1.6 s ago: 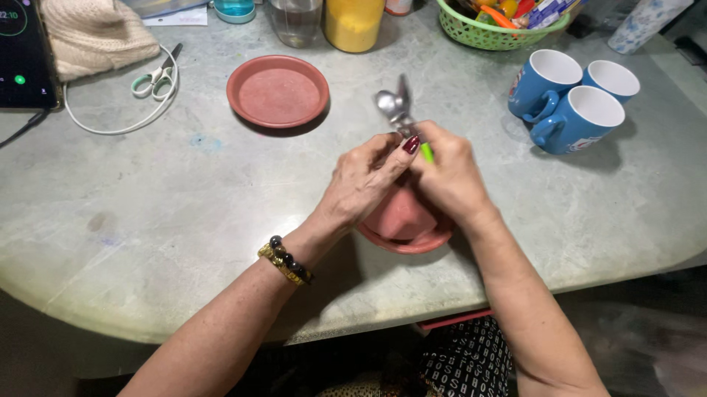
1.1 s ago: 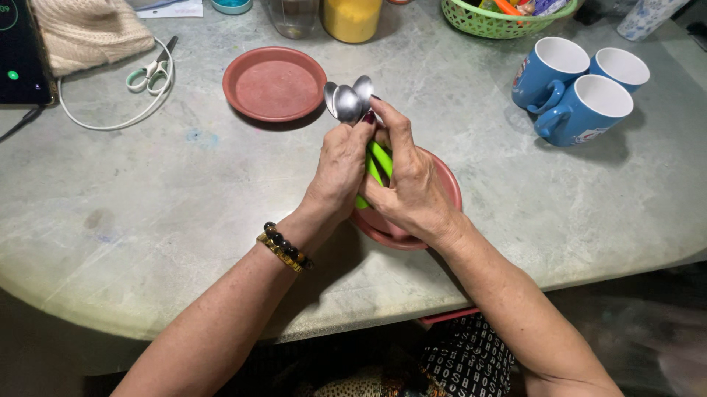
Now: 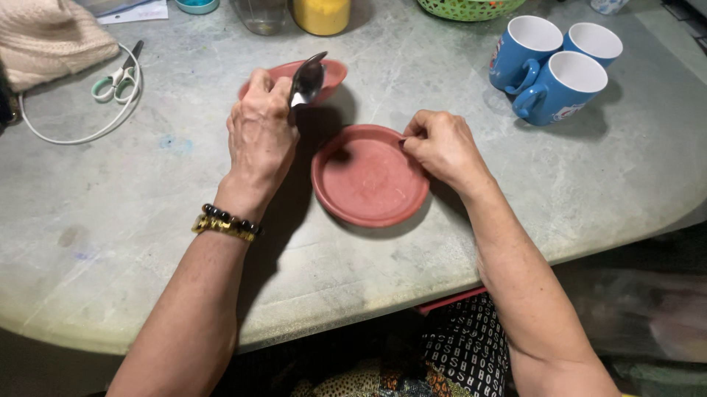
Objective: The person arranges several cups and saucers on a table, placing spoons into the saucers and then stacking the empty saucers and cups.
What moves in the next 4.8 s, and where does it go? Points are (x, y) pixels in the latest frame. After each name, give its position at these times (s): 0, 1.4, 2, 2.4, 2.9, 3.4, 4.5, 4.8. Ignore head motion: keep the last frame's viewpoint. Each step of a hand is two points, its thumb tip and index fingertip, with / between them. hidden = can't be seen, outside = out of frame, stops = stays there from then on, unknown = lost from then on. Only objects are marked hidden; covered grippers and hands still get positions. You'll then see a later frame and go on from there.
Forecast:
terracotta saucer: (294, 84) (387, 170) (435, 66) (437, 76) stops
terracotta saucer: (370, 176) hidden (378, 190) stops
blue mug: (563, 88) (563, 88) (563, 88) (563, 88) (563, 88) (559, 83) (445, 49) (445, 49)
green-handled spoon: (296, 99) (338, 136) (326, 139) (339, 156) stops
left hand: (282, 106)/(288, 96) (330, 146)/(335, 146) (333, 152)/(326, 145) (337, 163)/(332, 160) (337, 162)/(332, 157) (330, 158)/(327, 152) stops
right hand: (409, 141)/(407, 139) (418, 135)/(415, 127) (482, 82)/(482, 87) (470, 93)/(468, 97) (491, 94)/(498, 91) (512, 83)/(514, 87) (460, 60)/(450, 79) (458, 61)/(446, 81)

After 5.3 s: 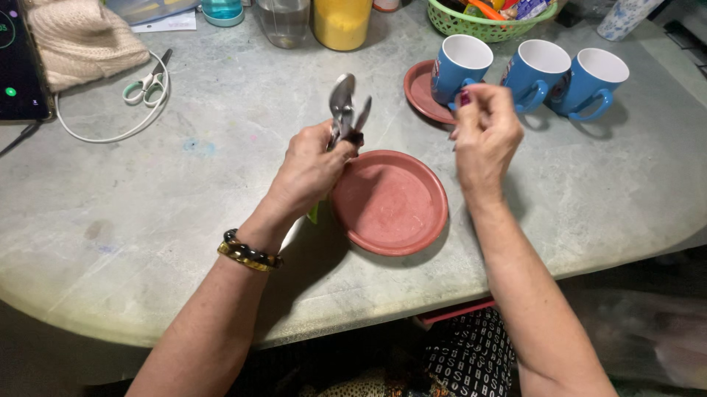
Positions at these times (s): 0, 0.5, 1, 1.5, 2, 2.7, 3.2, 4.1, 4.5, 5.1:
green-handled spoon: (336, 138) (331, 148) (334, 146) (496, 64) (483, 114) (504, 108) (481, 104) (473, 102) stops
green-handled spoon: hidden (319, 128) (328, 139) (341, 138) (338, 128) (321, 119) (322, 118) (335, 152) (338, 160) (335, 160)
green-handled spoon: hidden (329, 124) (329, 137) (329, 167) (320, 160) (306, 153) (308, 154) (344, 142) (349, 150) (346, 148)
left hand: (353, 142)/(354, 143) (336, 107)/(354, 105) (335, 110)/(355, 131) (350, 111)/(342, 146) (349, 110)/(337, 138) (333, 101)/(320, 130) (335, 103)/(327, 129) (346, 158)/(337, 157) (345, 167)/(339, 162) (346, 156)/(333, 161)
right hand: (466, 98)/(465, 96) (352, 170)/(346, 170) (355, 161)/(354, 135) (505, 99)/(508, 78) (494, 120)/(493, 115) (516, 117)/(521, 112) (492, 110)/(487, 106) (483, 104)/(490, 99) (485, 99)/(484, 92) (408, 167)/(413, 157)

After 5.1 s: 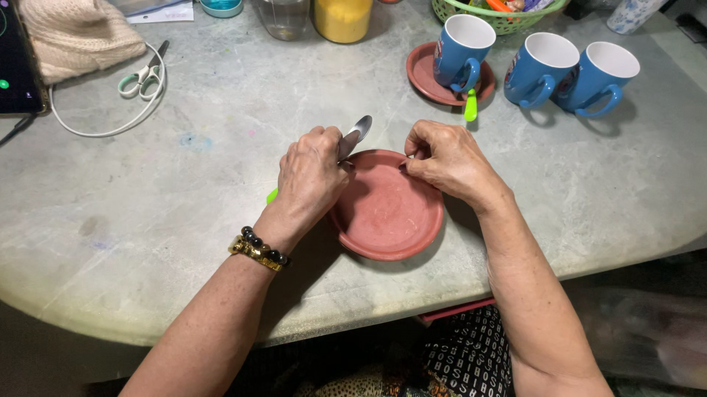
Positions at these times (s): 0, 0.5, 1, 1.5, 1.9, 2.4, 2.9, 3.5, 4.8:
terracotta saucer: (386, 204) (385, 206) (396, 177) (342, 99) (338, 91) stops
blue mug: (540, 68) (540, 68) (540, 68) (541, 74) (545, 86) (530, 41) (339, 69) stops
green-handled spoon: (336, 156) (332, 149) (326, 136) (286, 125) (293, 121) (315, 103) (298, 118) (292, 123) (366, 104)
green-handled spoon: (347, 143) (345, 137) (297, 160) (278, 136) (284, 136) (302, 113) (288, 127) (282, 132) (292, 136)
left hand: (347, 151)/(334, 157) (349, 154)/(337, 148) (341, 143)/(335, 151) (301, 108)/(301, 115) (306, 114)/(306, 115) (322, 103)/(315, 117) (296, 91)/(310, 96) (285, 93)/(294, 81) (295, 86)/(307, 91)
right hand: (410, 163)/(415, 153) (421, 164)/(418, 156) (442, 138)/(435, 130) (540, 89)/(551, 91) (547, 88)/(536, 107) (534, 69)/(518, 81) (365, 75)/(362, 90) (318, 148)/(324, 129) (378, 114)/(376, 115)

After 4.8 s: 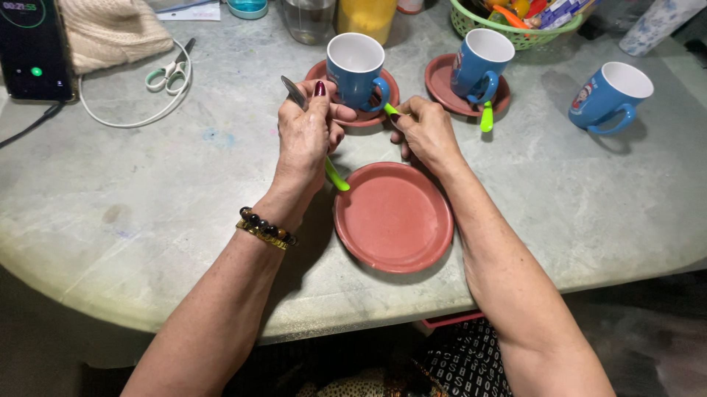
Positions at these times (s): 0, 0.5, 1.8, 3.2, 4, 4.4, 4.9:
terracotta saucer: (393, 217) (393, 217) (393, 217) (430, 222) (419, 198) (456, 182) (557, 174)
green-handled spoon: (386, 105) (387, 107) (391, 110) (402, 113) stops
green-handled spoon: (314, 132) (316, 131) (324, 103) (384, 173) (376, 148) (378, 135) (378, 136)
left hand: (319, 84)/(331, 89) (326, 91)/(337, 92) (330, 89)/(344, 108) (393, 186)/(376, 185) (384, 164)/(373, 158) (394, 134)/(381, 152) (397, 131)/(388, 138)
right hand: (396, 115)/(394, 117) (421, 94)/(421, 100) (396, 142)/(401, 132) (451, 184)/(446, 181) (511, 128)/(502, 136) (499, 154)/(492, 149) (604, 165)/(599, 171)

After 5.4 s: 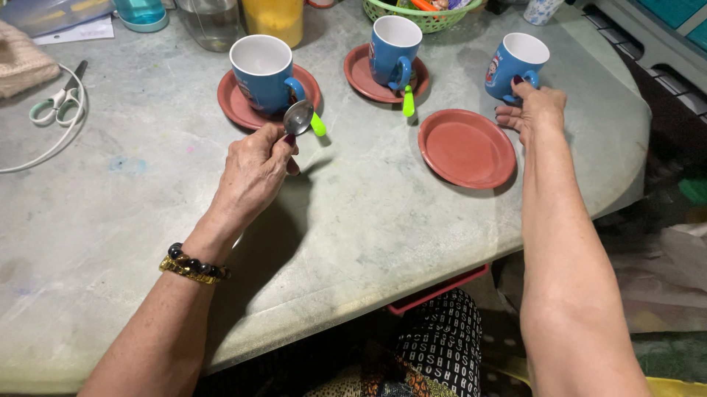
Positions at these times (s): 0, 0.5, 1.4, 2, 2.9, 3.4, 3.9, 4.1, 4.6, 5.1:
terracotta saucer: (467, 149) (467, 149) (467, 149) (467, 149) (464, 146) (492, 91) (501, 75) (494, 74) stops
blue mug: (515, 66) (518, 83) (474, 125) (474, 125) (476, 126) (506, 68) (515, 53) (506, 52) stops
green-handled spoon: (283, 138) (284, 139) (325, 158) (347, 155) (487, 172) (505, 107) (508, 91) (500, 90) stops
left hand: (285, 137)/(293, 144) (282, 142)/(286, 148) (328, 152)/(337, 154) (343, 156)/(363, 149) (344, 155)/(358, 156) (320, 132)/(337, 136) (303, 121)/(322, 123) (258, 102)/(274, 100) (233, 115)/(237, 108) (239, 118)/(237, 106)
right hand: (517, 80)/(518, 90) (539, 84)/(525, 111) (373, 198)/(377, 180) (360, 205)/(357, 202) (509, 156)/(506, 159) (529, 104)/(523, 112) (541, 91)/(534, 96) (574, 68)/(587, 75) (337, 154)/(327, 154) (382, 317)/(377, 297)

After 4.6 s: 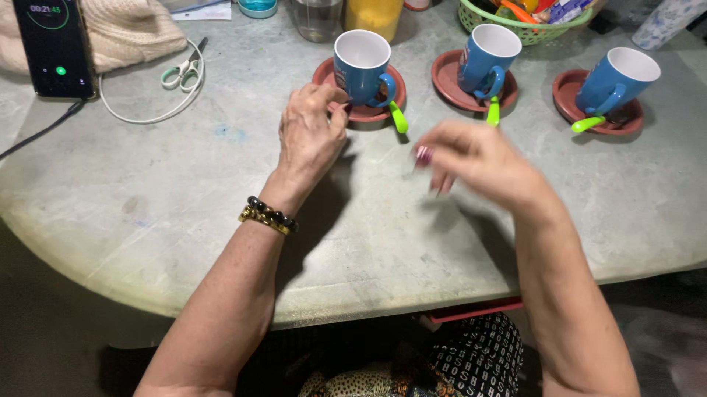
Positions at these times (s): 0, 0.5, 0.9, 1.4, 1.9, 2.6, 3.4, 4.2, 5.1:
terracotta saucer: (475, 82) (475, 82) (475, 82) (475, 82) (475, 82) (474, 77) (439, 87) (422, 77) (422, 77)
terracotta saucer: (358, 89) (358, 89) (358, 89) (360, 89) (332, 101) (314, 105) (312, 98) (312, 96) (312, 91)
terracotta saucer: (598, 103) (598, 103) (598, 103) (598, 103) (598, 103) (598, 103) (598, 103) (599, 102) (521, 76)
blue mug: (487, 60) (487, 60) (487, 60) (487, 60) (487, 60) (488, 56) (453, 62) (432, 52) (432, 52)
blue mug: (362, 67) (362, 67) (362, 67) (364, 68) (334, 79) (312, 79) (309, 73) (306, 71) (306, 66)
blue mug: (616, 82) (616, 82) (616, 82) (616, 82) (616, 82) (616, 82) (616, 82) (618, 81) (536, 52)
green-handled spoon: (494, 100) (494, 100) (494, 100) (494, 100) (494, 100) (478, 103) (461, 106) (440, 99) (440, 99)
green-handled spoon: (392, 105) (392, 105) (392, 105) (393, 106) (363, 121) (337, 123) (336, 117) (334, 116) (341, 89)
left hand: (337, 106)/(340, 101) (341, 110)/(342, 99) (338, 105)/(339, 95) (329, 103)/(332, 95) (326, 120)/(320, 114) (313, 134)/(314, 127) (309, 126)/(313, 121) (312, 110)/(309, 110) (358, 122)/(356, 102)
right hand: (428, 155)/(416, 154) (445, 315)/(444, 295) (503, 230)/(500, 221) (418, 94)/(421, 79) (372, 112)/(374, 101) (472, 97)/(477, 86) (419, 117)/(420, 111) (551, 104)/(563, 99) (483, 93)/(496, 81)

